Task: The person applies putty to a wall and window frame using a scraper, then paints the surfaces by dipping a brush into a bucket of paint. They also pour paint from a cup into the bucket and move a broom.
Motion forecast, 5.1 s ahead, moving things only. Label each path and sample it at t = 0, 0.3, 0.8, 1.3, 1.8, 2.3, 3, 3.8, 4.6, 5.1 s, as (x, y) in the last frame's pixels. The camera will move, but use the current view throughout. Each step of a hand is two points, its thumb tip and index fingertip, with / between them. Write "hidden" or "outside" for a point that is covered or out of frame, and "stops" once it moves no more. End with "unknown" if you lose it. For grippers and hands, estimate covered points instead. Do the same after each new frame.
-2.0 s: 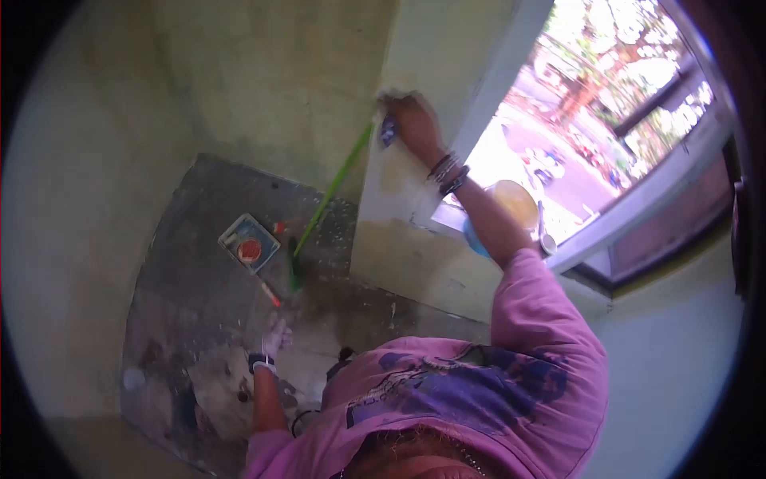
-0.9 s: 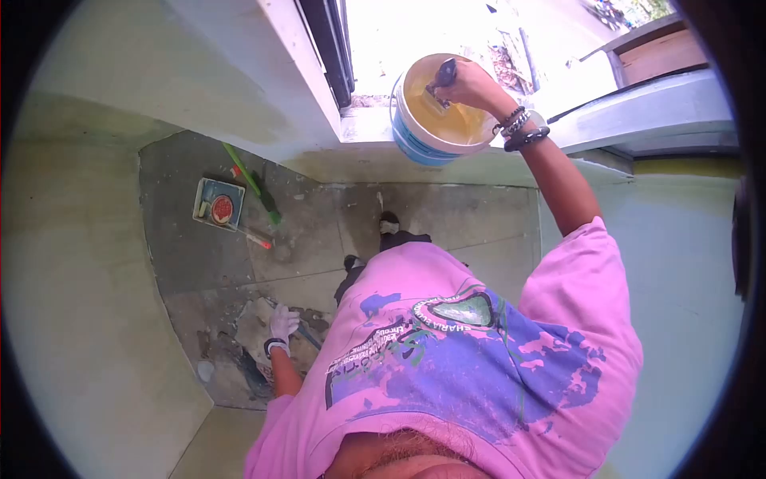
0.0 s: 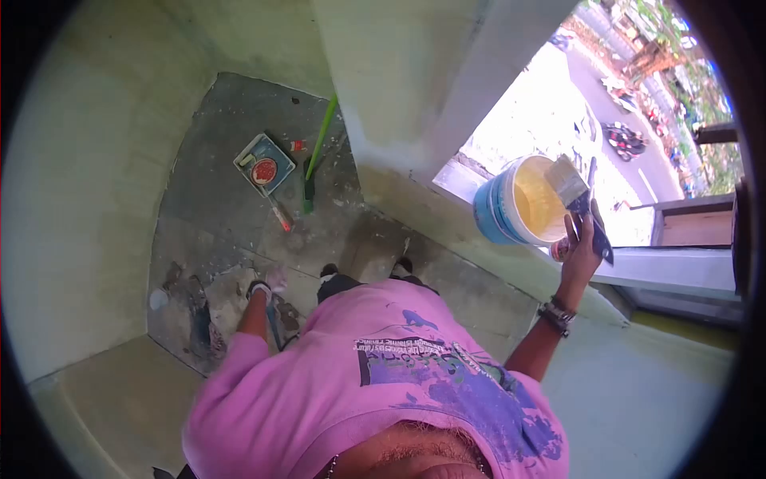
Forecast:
paintbrush with dark handle: (579, 204) (427, 180) (308, 105) (339, 141) (334, 157) outside (584, 249) (537, 191) (569, 216) (336, 180)
left hand: (282, 270)/(283, 273) (251, 251)/(254, 252) (227, 291)/(231, 296) (221, 291)/(228, 291) (219, 269)/(225, 269) (233, 228)/(239, 230) (231, 258)/(236, 262) (259, 297)/(260, 300) (300, 239)/(306, 230) (321, 217)/(352, 186)
right hand: (588, 218)/(589, 206) (427, 204)/(435, 182) (317, 127)/(309, 103) (346, 152)/(342, 137) (335, 160)/(333, 147) (284, 27)/outside (597, 249)/(594, 236) (536, 189)/(541, 185) (564, 226)/(572, 214) (328, 228)/(332, 204)

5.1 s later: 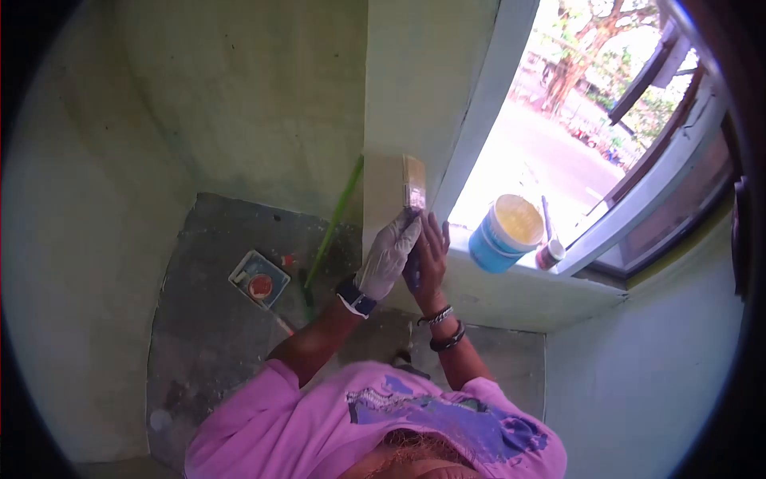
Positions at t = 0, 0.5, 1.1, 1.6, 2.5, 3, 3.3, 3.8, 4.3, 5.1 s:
paintbrush with dark handle: (414, 206) (407, 9) outside (375, 216) (423, 179) (409, 237) (445, 176) (436, 199) (451, 238) (497, 233)
left hand: (415, 224)/(423, 209) (407, 31)/(402, 3) outside (371, 211)/(367, 208) (425, 186)/(417, 179) (407, 239)/(404, 234) (451, 187)/(451, 188) (437, 204)/(433, 215) (446, 251)/(446, 244) (494, 223)/(493, 222)
right hand: (406, 249)/(415, 221) (453, 270)/(477, 239) (480, 318)/(485, 299) (481, 329)/(483, 315) (484, 339)/(486, 329) (517, 321)/(516, 312) (512, 319)/(511, 310) (516, 339)/(515, 331) (517, 341)/(515, 335) (531, 368)/(528, 365)

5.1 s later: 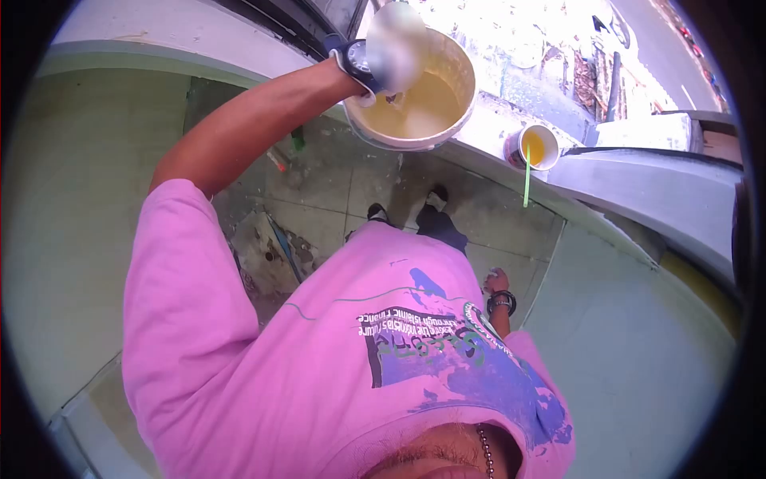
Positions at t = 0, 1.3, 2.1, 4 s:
paintbrush with dark handle: (395, 96) (269, 141) (255, 116) (40, 119)
left hand: (387, 80)/(390, 76) (267, 160)/(277, 153) (254, 121)/(262, 123) (50, 130)/(52, 123)
right hand: (488, 277)/(489, 269) (477, 261)/(477, 255) (455, 298)/(458, 295) (434, 253)/(436, 251)

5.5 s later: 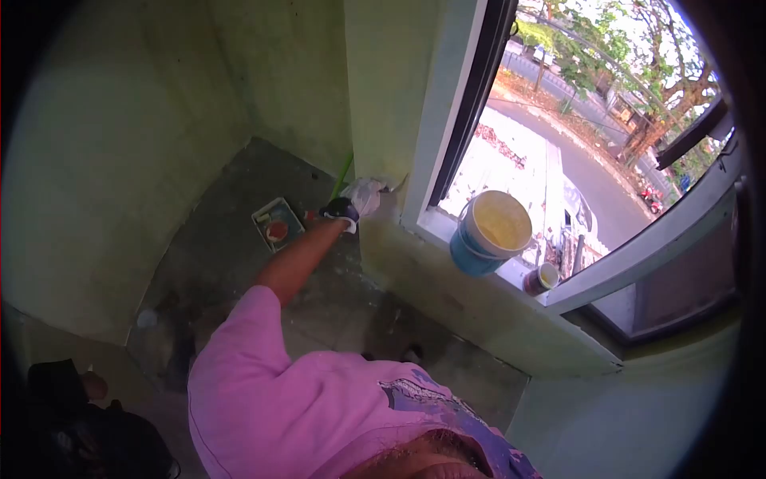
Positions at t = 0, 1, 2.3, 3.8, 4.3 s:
paintbrush with dark handle: (390, 188) (460, 212) (506, 206) (373, 179) (381, 195)
left hand: (379, 185)/(389, 172) (442, 223)/(454, 211) (501, 210)/(502, 205) (373, 196)/(370, 185) (381, 201)/(380, 196)
right hand: (459, 397)/(457, 398) (471, 401)/(469, 401) (505, 369)/(502, 379) (483, 399)/(482, 402) (476, 388)/(476, 390)

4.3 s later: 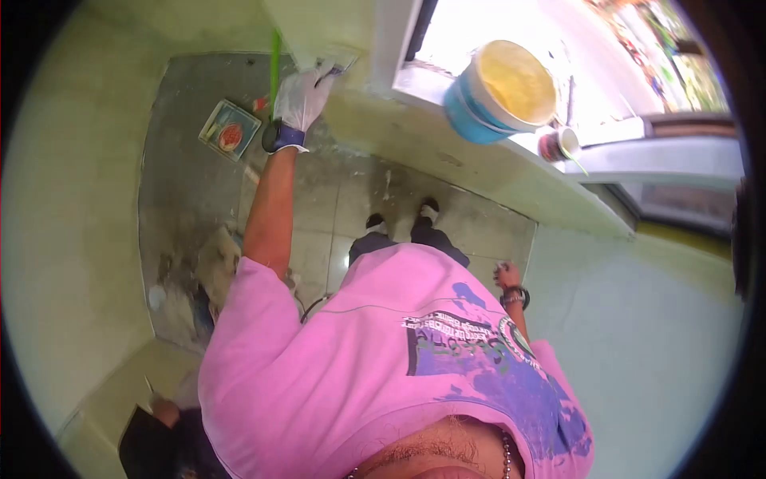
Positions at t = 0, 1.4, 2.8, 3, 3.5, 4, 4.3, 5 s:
paintbrush with dark handle: (333, 71) (343, 88) (543, 84) (533, 88) (500, 91) (519, 83) (535, 70) (313, 116)
left hand: (334, 80)/(331, 72) (339, 102)/(346, 112) (529, 83)/(532, 79) (524, 86)/(525, 85) (495, 80)/(494, 75) (512, 73)/(514, 71) (527, 80)/(526, 60) (315, 122)/(313, 116)
right hand: (496, 263)/(496, 264) (496, 272)/(495, 272) (503, 246)/(501, 258) (515, 238)/(511, 253) (521, 228)/(517, 244) (521, 228)/(518, 243) (521, 218)/(517, 233) (507, 239)/(510, 252)

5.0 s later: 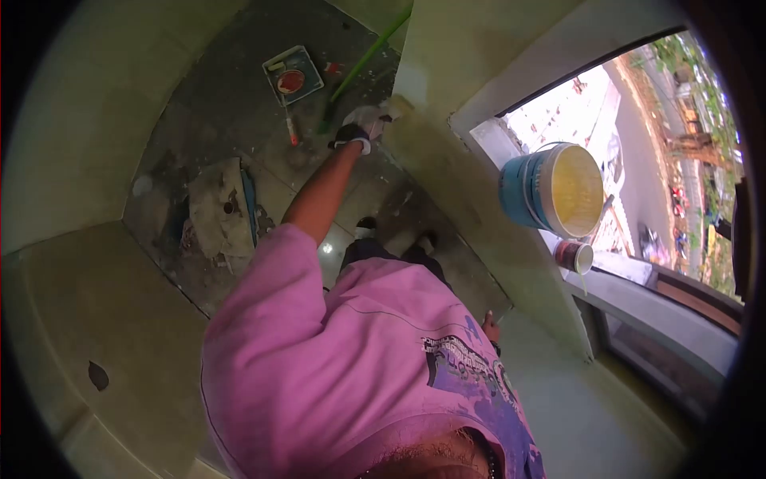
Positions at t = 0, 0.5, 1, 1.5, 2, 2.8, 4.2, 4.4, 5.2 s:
paintbrush with dark handle: (389, 114) (398, 88) (407, 74) (422, 70) (422, 75) (454, 69) (536, 137) (531, 140) (501, 160)
left hand: (387, 120)/(388, 114) (392, 102)/(394, 90) (399, 92)/(405, 80) (408, 88)/(412, 75) (415, 82)/(421, 72) (452, 86)/(454, 73) (528, 178)/(556, 149) (592, 213)/(635, 186) (408, 212)/(419, 160)
right hand: (488, 310)/(483, 322) (453, 337)/(448, 352) (451, 341)/(448, 353) (453, 343)/(449, 355) (457, 346)/(454, 359) (459, 321)/(455, 330) (444, 295)/(442, 286) (438, 304)/(433, 296) (486, 178)/(525, 155)

